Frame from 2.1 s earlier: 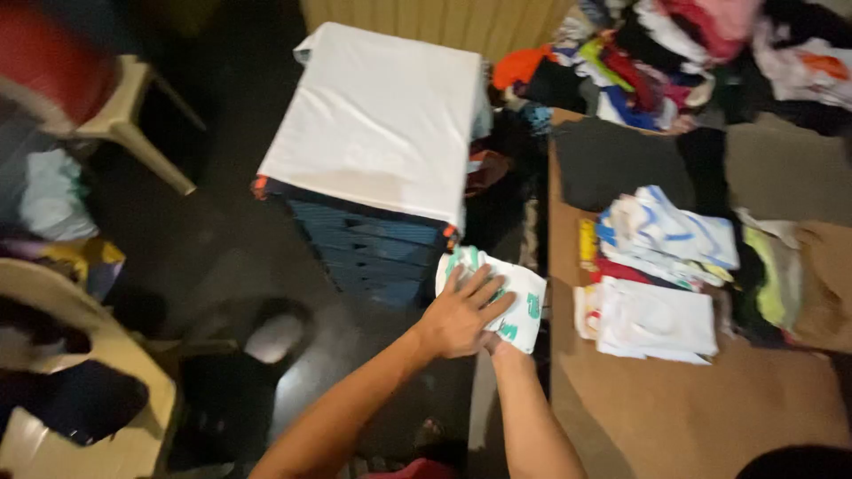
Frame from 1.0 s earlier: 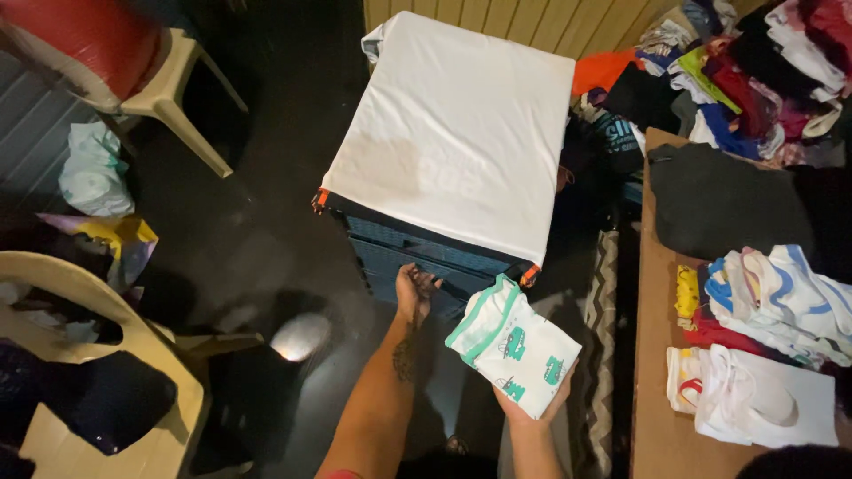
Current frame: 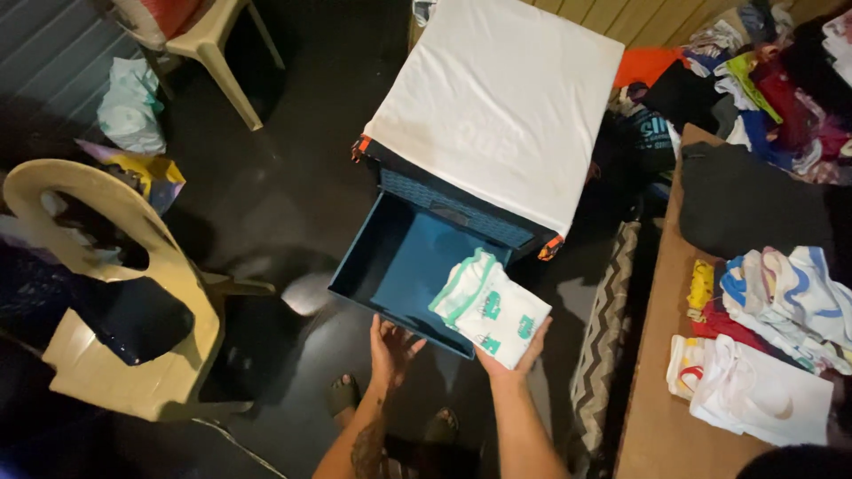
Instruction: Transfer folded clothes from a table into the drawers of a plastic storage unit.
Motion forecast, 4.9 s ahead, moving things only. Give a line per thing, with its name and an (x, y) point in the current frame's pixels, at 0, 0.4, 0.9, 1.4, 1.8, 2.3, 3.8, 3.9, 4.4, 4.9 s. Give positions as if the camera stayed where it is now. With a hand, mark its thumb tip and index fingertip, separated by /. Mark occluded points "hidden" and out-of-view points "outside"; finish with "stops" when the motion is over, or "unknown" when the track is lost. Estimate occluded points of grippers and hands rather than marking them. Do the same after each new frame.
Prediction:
blue plastic drawer: (410, 277) (401, 297) (411, 294) stops
white shirt with green print: (491, 309) (448, 307) (427, 297) (425, 298) (410, 279) (420, 243) (403, 244) stops
plain white folded shirt: (760, 391) (760, 391) (760, 391) (760, 391) (760, 391) (760, 391) (760, 391) (760, 391) (764, 370) (770, 370)
left hand: (378, 315)/(401, 322) (352, 352)/(382, 346) (341, 363)/(374, 357) (394, 297)/(398, 300) (400, 265)/(399, 246) (396, 262)/(384, 243) (492, 276)/(483, 265) (539, 288)/(530, 278) (738, 423)/(776, 386) (735, 413)/(758, 377)
right hand: (552, 317)/(515, 287) (504, 304)/(464, 281) (485, 290)/(442, 269) (468, 292)/(440, 273) (429, 294)/(431, 296) (427, 269)/(429, 279) (576, 311)/(577, 310) (646, 324)/(651, 321) (827, 375)/(840, 380) (819, 374)/(823, 378)

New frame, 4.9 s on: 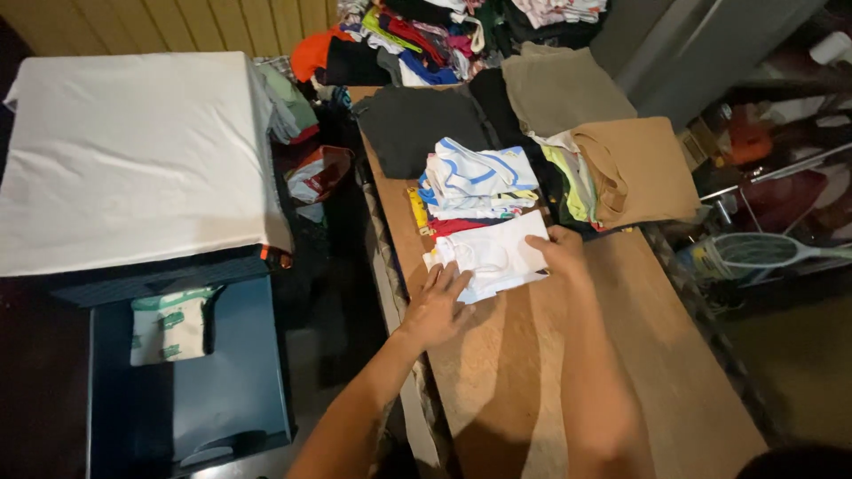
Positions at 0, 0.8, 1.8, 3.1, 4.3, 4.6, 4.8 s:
plain white folded shirt: (494, 255) (281, 349) (212, 330) stops
white shirt with 95 logo: hidden (464, 288) (464, 288) (464, 288) (454, 264) (324, 326) (226, 380)
left hand: (469, 309)/(470, 271) (238, 349)/(241, 327) (184, 336)/(177, 315) (332, 330)/(321, 325) (406, 311)/(402, 305) (285, 340)/(335, 312) (189, 366)/(238, 331)
right hand: (527, 238)/(535, 238) (304, 380)/(299, 358) (203, 356)/(223, 325) (431, 294)/(436, 288) (484, 246)/(480, 231) (348, 331)/(355, 297) (268, 397)/(275, 363)

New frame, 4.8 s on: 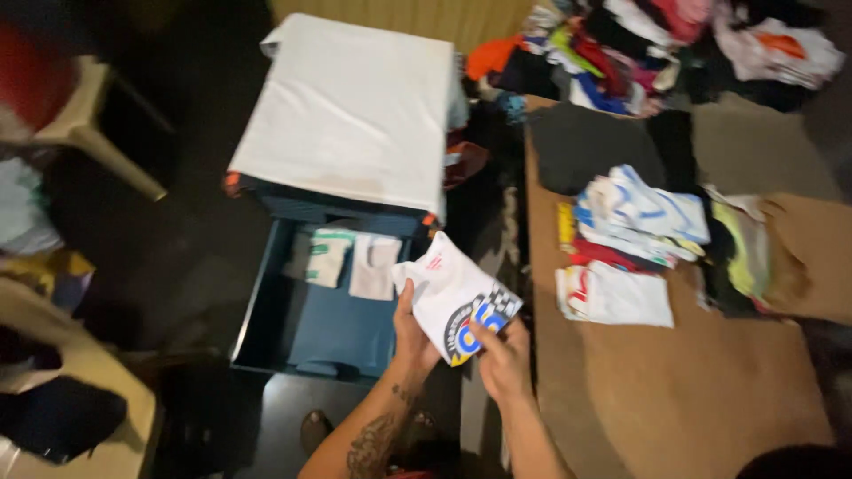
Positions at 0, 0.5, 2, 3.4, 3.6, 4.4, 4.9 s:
white shirt with 95 logo: (455, 298) (336, 308) (373, 274) (346, 304) stops
small white folded shirt: (626, 295) (626, 295) (626, 295) (607, 286) (620, 280) (350, 310) (308, 297)
left hand: (408, 282)/(442, 267) (311, 283)/(335, 283) (361, 273)/(359, 242) (579, 329)/(579, 293) (585, 310)/(573, 286) (327, 291)/(349, 281) (306, 280)/(313, 271)
right hand: (475, 324)/(480, 299) (364, 322)/(369, 317) (352, 301)/(362, 282) (640, 273)/(647, 275) (654, 259)/(653, 256) (380, 321)/(383, 315) (315, 314)/(321, 311)

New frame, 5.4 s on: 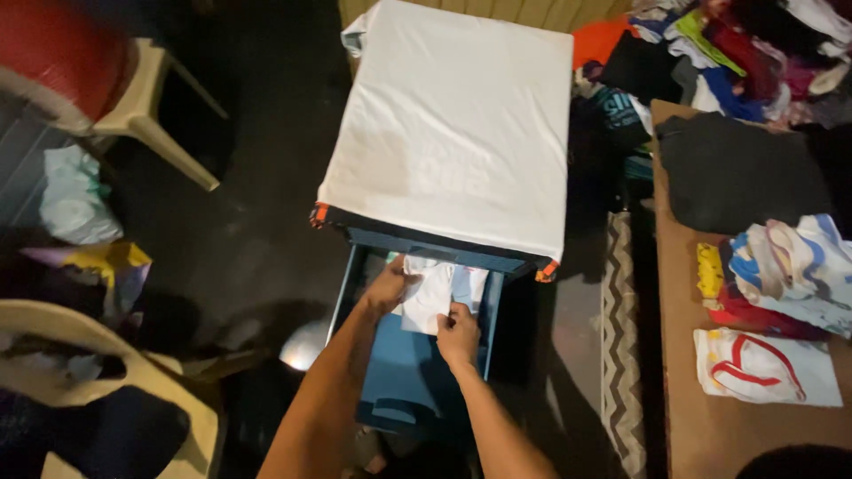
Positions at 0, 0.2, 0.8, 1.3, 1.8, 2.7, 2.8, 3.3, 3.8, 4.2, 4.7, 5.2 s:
small white folded shirt: (427, 294) (443, 292) (462, 288) (457, 278) stops
white shirt with red trim: (767, 369) (767, 369) (767, 369) (767, 369) (767, 369) (764, 319) (758, 315) (773, 312) (842, 330) (840, 358) (709, 354) (444, 309)
left hand: (424, 278)/(428, 259) (441, 276)/(443, 273) (465, 286)/(463, 256) (472, 281)/(451, 279) (691, 356)/(673, 346) (752, 410)/(759, 350) (747, 407)/(754, 348) (747, 400)/(748, 340) (796, 361)/(766, 363) (808, 349)/(809, 332) (738, 360)/(717, 311) (425, 284)/(444, 282)
right hand: (438, 314)/(447, 307) (451, 313)/(464, 303) (451, 325)/(483, 297) (654, 319)/(664, 304) (840, 336)/outside (820, 303)/(831, 306) (814, 300)/(823, 305) (830, 306)/(828, 300) outside outside (755, 417)/(753, 394) (468, 360)/(471, 337)

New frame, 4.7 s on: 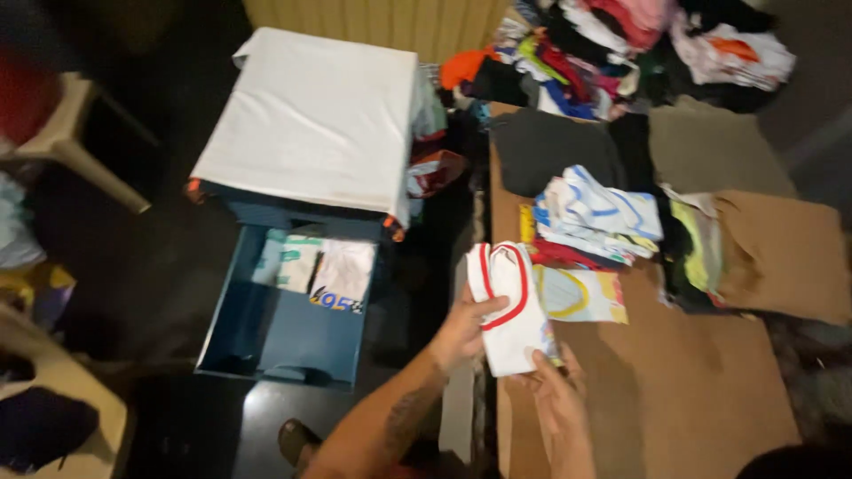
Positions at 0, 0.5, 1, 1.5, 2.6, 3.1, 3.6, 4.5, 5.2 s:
white shirt with red trim: (510, 307) (330, 293) (321, 279) (329, 275) (315, 282) (337, 275) stops
white shirt with yellow trim: (580, 295) (580, 295) (580, 295) (580, 295) (580, 295) (580, 295) (580, 295) (580, 301) (530, 289)
left hand: (507, 300)/(502, 267) (310, 268)/(330, 268) (317, 247)/(329, 246) (324, 241)/(324, 243) (320, 313)/(310, 281) (328, 288)/(312, 270) (507, 306)/(501, 285) (533, 307)/(523, 290) (464, 310)/(504, 317)
right hand: (536, 353)/(543, 338) (336, 328)/(345, 311) (297, 320)/(336, 293) (291, 322)/(318, 286) (308, 282)/(330, 246) (335, 296)/(343, 268) (566, 286)/(575, 276) (618, 298)/(617, 291) (573, 288)/(562, 266)

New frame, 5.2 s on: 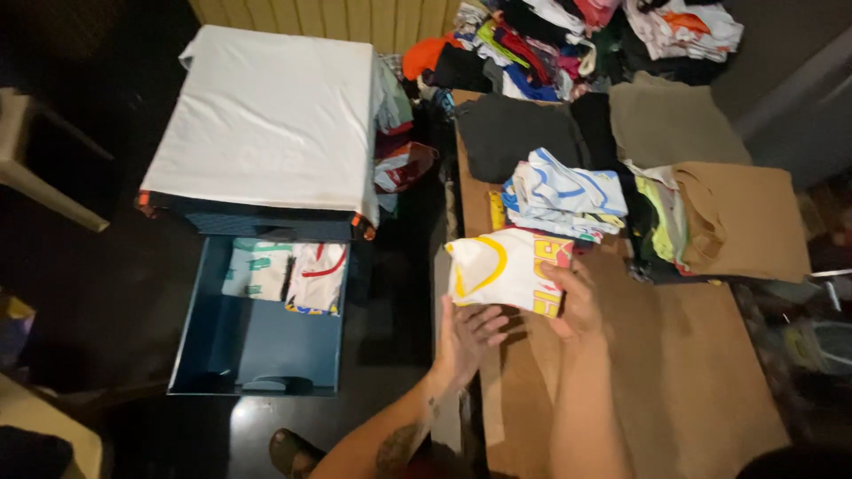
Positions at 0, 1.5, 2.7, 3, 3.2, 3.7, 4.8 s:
white shirt with yellow trim: (509, 271) (267, 280) (270, 274) (271, 279) (273, 275) (281, 276) (274, 279)
left hand: (448, 297)/(487, 300) (252, 247)/(277, 248) (270, 249)/(281, 245) (283, 247)/(297, 247) (288, 247)/(287, 233) (292, 250)/(294, 239) (351, 290)/(347, 288)
right hand: (548, 266)/(536, 247) (257, 332)/(284, 292) (260, 274)/(285, 252) (267, 278)/(292, 255) (270, 280)/(296, 255) (269, 278)/(296, 251) (416, 281)/(415, 276)

